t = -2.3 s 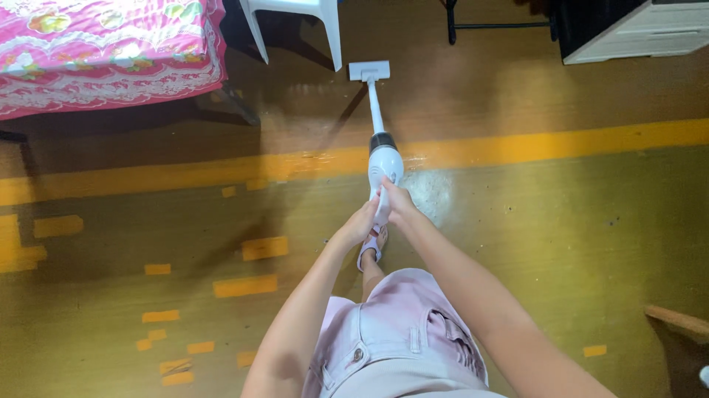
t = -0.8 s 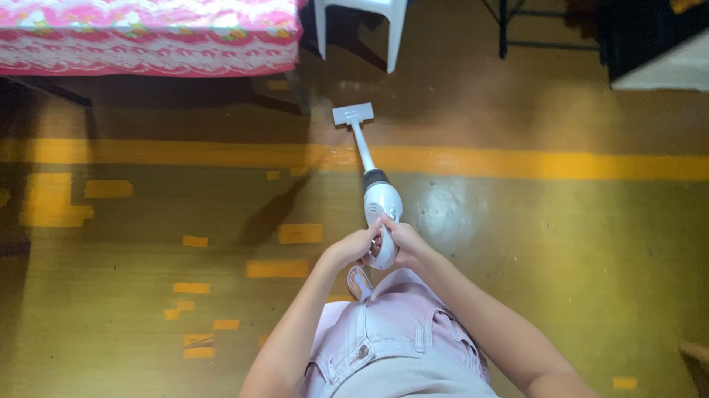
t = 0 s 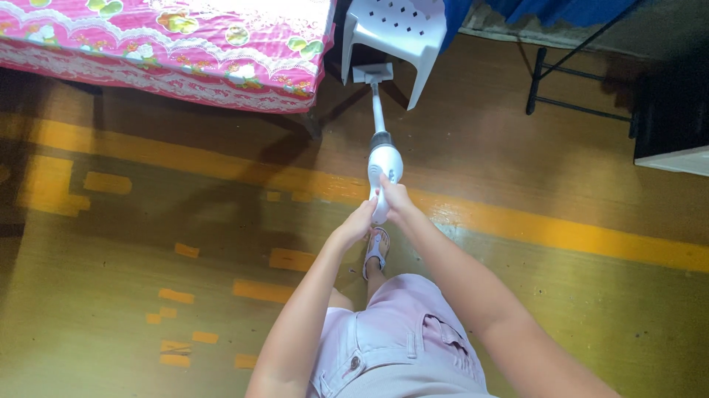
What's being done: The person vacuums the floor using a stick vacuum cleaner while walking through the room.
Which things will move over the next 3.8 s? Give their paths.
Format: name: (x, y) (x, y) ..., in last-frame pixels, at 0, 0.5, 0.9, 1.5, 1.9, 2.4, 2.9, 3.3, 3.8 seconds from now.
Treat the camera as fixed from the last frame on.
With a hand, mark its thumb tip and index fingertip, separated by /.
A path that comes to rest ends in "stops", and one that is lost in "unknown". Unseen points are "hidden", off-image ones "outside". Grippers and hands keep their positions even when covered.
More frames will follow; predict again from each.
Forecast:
white stick vacuum cleaner: (383, 154) (375, 230) (368, 261) (392, 183) (403, 113) (403, 152) (375, 235) (355, 207) (340, 102)
left hand: (374, 196)/(380, 208) (362, 250)/(359, 282) (363, 275)/(353, 310) (383, 219)/(380, 240) (395, 159)/(390, 161) (393, 188)/(387, 207) (381, 282)/(360, 305) (365, 243)/(352, 270) (353, 146)/(352, 147)
right hand: (383, 174)/(377, 183) (372, 256)/(364, 271) (367, 285)/(357, 299) (390, 207)/(381, 213) (400, 133)/(393, 141) (403, 177)/(393, 184) (380, 258)/(368, 268) (367, 229)/(359, 244) (352, 123)/(347, 134)

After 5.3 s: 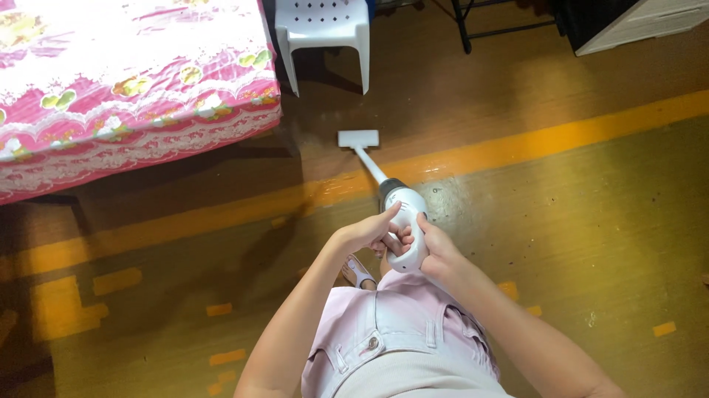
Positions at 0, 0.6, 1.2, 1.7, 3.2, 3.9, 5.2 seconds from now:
white stick vacuum cleaner: (399, 199) (420, 139) (419, 116) (435, 171) (460, 110) (459, 138) (419, 26)
left hand: (395, 202)/(402, 244) (408, 168)/(413, 191) (405, 144)/(410, 167) (428, 193)/(426, 223) (462, 146)/(459, 161) (453, 150)/(458, 187) (415, 54)/(420, 75)
right hand: (421, 214)/(410, 228) (426, 160)/(418, 172) (421, 137)/(415, 147) (443, 195)/(435, 206) (465, 131)/(457, 142) (468, 163)/(465, 168) (418, 49)/(418, 59)

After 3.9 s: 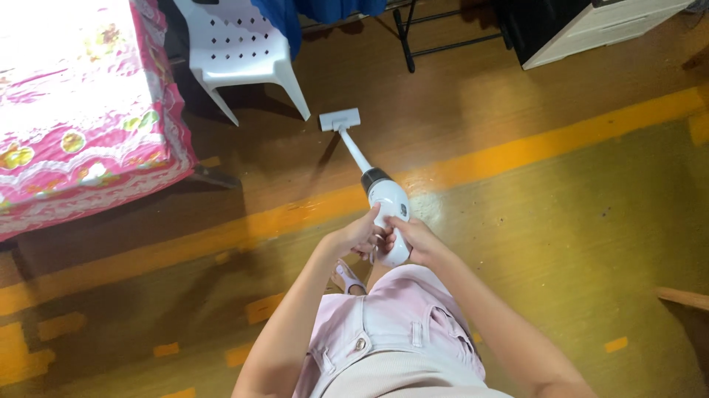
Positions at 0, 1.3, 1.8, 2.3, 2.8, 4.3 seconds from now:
white stick vacuum cleaner: (381, 189) (342, 62) (361, 93) (377, 164) (392, 138) (404, 129)
left hand: (375, 203)/(388, 236) (337, 95)/(349, 113) (359, 126)/(370, 148) (362, 175)/(378, 212) (367, 166)/(378, 185) (385, 151)/(390, 182)
right hand: (389, 218)/(387, 223) (345, 86)/(346, 95) (366, 119)/(367, 127) (383, 186)/(380, 198) (392, 160)/(387, 171) (401, 153)/(396, 163)

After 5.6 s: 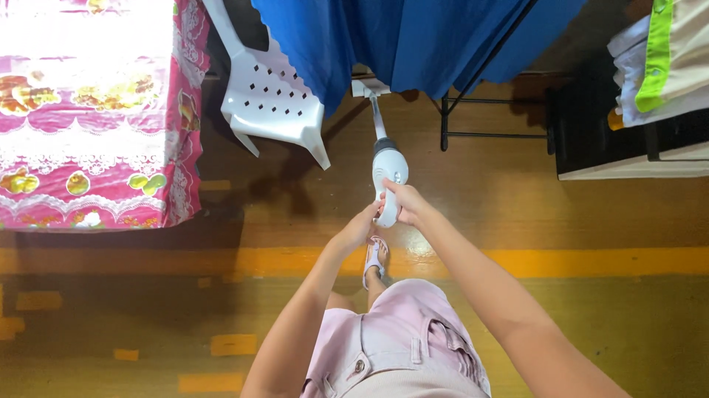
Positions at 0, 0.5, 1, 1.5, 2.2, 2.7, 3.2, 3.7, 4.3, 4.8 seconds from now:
white stick vacuum cleaner: (388, 158) (402, 223) (408, 360) outside (457, 246) (457, 254) (433, 378) outside (311, 359) (313, 378)
left hand: (375, 203)/(388, 211) (392, 267)/(397, 280) outside outside (452, 289)/(452, 294) (443, 291)/(446, 301) outside outside (302, 367)/outside (309, 394)/outside
right hand: (386, 180)/(382, 192) (401, 248)/(398, 259) (412, 384)/(410, 396) outside (460, 262)/(455, 272) (456, 274)/(449, 280) (429, 396)/outside outside (320, 388)/outside outside

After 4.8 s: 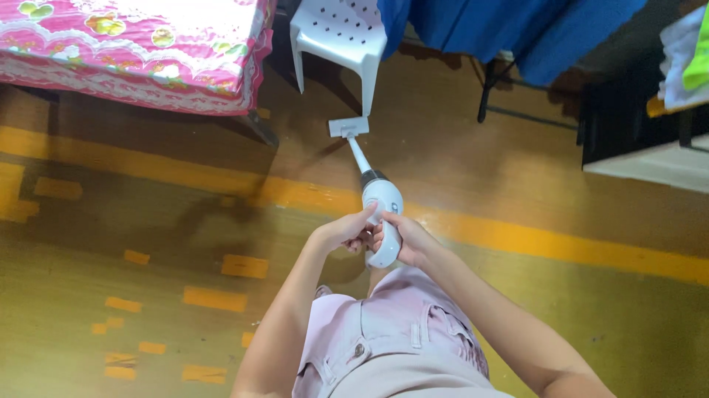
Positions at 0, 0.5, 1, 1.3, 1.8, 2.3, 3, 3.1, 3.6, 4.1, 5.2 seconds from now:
white stick vacuum cleaner: (379, 189) (346, 250) (345, 206) (343, 164) (342, 133) (340, 191) (326, 221) (322, 209) (299, 135) (313, 163) (293, 295)
left hand: (373, 203)/(377, 238) (347, 264)/(341, 297) (350, 231)/(355, 238) (355, 194)/(351, 200) (350, 163)/(346, 167) (346, 226)/(346, 232) (336, 258)/(345, 264) (334, 243)/(344, 245) (320, 162)/(320, 163) (336, 198)/(331, 198) (322, 327)/(329, 326)
right hand: (384, 211)/(381, 223) (347, 277)/(343, 291) (356, 229)/(340, 234) (356, 186)/(343, 189) (349, 158)/(342, 164) (343, 221)/(335, 224) (333, 250)/(323, 258) (327, 236)/(319, 245) (317, 157)/(312, 162) (331, 187)/(324, 195) (308, 322)/(300, 333)

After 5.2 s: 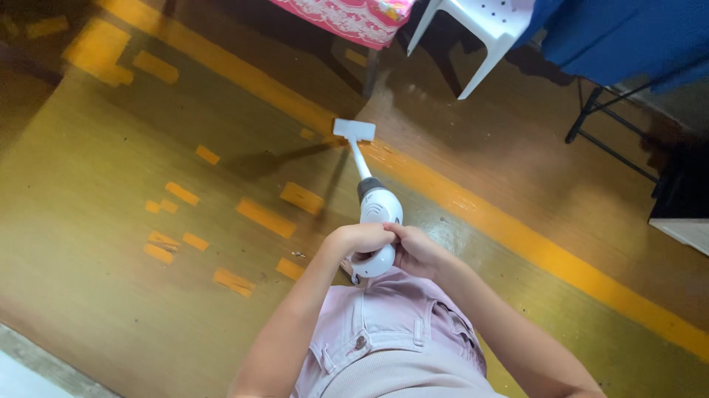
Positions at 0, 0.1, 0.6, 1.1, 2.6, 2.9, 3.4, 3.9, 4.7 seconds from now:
white stick vacuum cleaner: (376, 197) (369, 190) (354, 146) (341, 113) (324, 173) (314, 156) (320, 184) (335, 228) (298, 177)
left hand: (392, 236)/(393, 243) (385, 231)/(386, 241) (363, 184)/(357, 180) (351, 148)/(345, 153) (338, 206)/(347, 208) (331, 184)/(339, 189) (340, 215)/(343, 215) (361, 265)/(368, 272) (323, 206)/(328, 209)
right hand: (387, 223)/(372, 233) (381, 217)/(368, 227) (363, 172)/(356, 179) (342, 135)/(357, 121) (330, 196)/(343, 176) (321, 176)/(333, 156) (324, 206)/(339, 184) (346, 251)/(365, 225) (308, 201)/(318, 175)

